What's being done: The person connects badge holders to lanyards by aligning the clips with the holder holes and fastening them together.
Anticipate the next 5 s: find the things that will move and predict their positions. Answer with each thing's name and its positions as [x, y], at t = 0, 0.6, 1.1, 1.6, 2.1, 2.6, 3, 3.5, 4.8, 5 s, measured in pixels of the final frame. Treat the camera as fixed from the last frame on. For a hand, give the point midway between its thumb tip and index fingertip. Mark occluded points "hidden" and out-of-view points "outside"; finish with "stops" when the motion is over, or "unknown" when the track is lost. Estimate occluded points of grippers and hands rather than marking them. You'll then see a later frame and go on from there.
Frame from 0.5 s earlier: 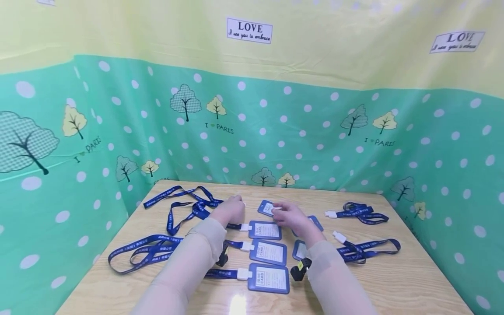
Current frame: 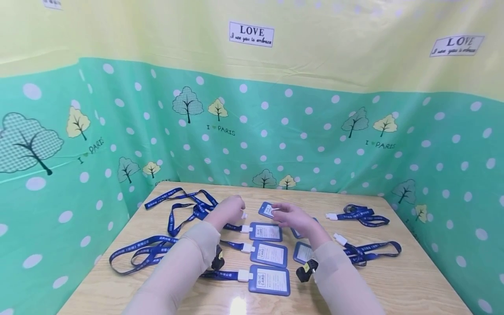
right hand: [270, 211] [265, 215] [259, 220] [260, 215] [271, 195] [280, 192] [281, 204] [278, 214] [279, 220] [277, 221]

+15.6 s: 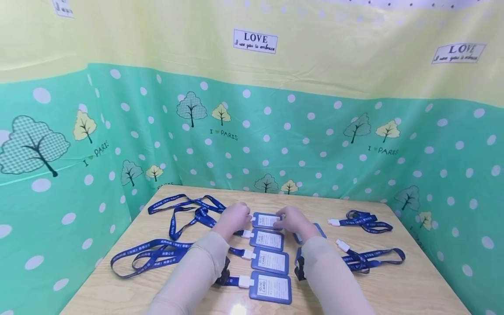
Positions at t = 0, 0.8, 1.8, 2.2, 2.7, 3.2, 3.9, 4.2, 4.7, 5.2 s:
blue badge holder: [299, 255] [299, 255] [299, 255] [299, 255] [299, 255] [299, 255] [299, 255] [299, 255] [320, 267] [319, 267]
blue lanyard with white clip: [365, 259] [365, 259] [365, 259] [365, 259] [365, 259] [365, 259] [365, 259] [365, 259] [361, 271] [364, 274]
left hand: [246, 219] [250, 193] [271, 202] [280, 211] [288, 222] [294, 232] [304, 242] [306, 246] [307, 249] [307, 250]
right hand: [272, 221] [287, 190] [312, 196] [319, 202] [326, 210] [332, 221] [339, 234] [338, 239] [338, 249] [338, 252]

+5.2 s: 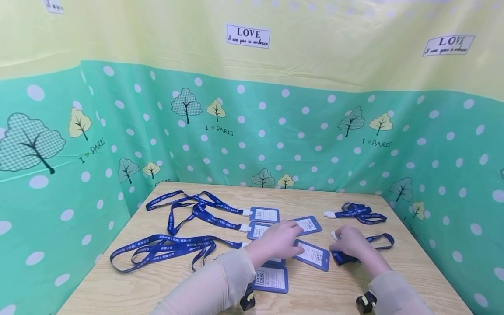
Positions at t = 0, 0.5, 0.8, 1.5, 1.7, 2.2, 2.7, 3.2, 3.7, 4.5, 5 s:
blue lanyard with white clip: [349, 256] [350, 261] [354, 265] [363, 271] [363, 270] stops
left hand: [303, 242] [302, 246] [302, 249] [302, 254] [303, 253] [301, 246] [297, 237] [305, 232] [314, 245] [304, 259] [303, 260]
right hand: [333, 243] [334, 247] [337, 251] [342, 259] [344, 257] stops

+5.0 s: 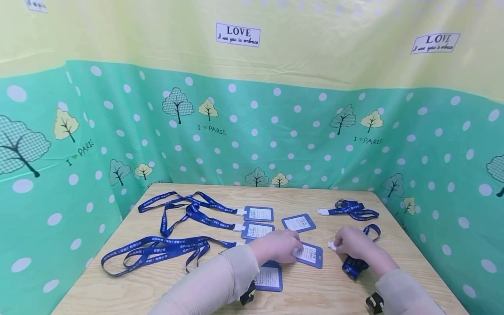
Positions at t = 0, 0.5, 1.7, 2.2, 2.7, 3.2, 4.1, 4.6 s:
right hand: [335, 251] [334, 252] [334, 253] [333, 255] [333, 257] [328, 259] [323, 261] [322, 261]

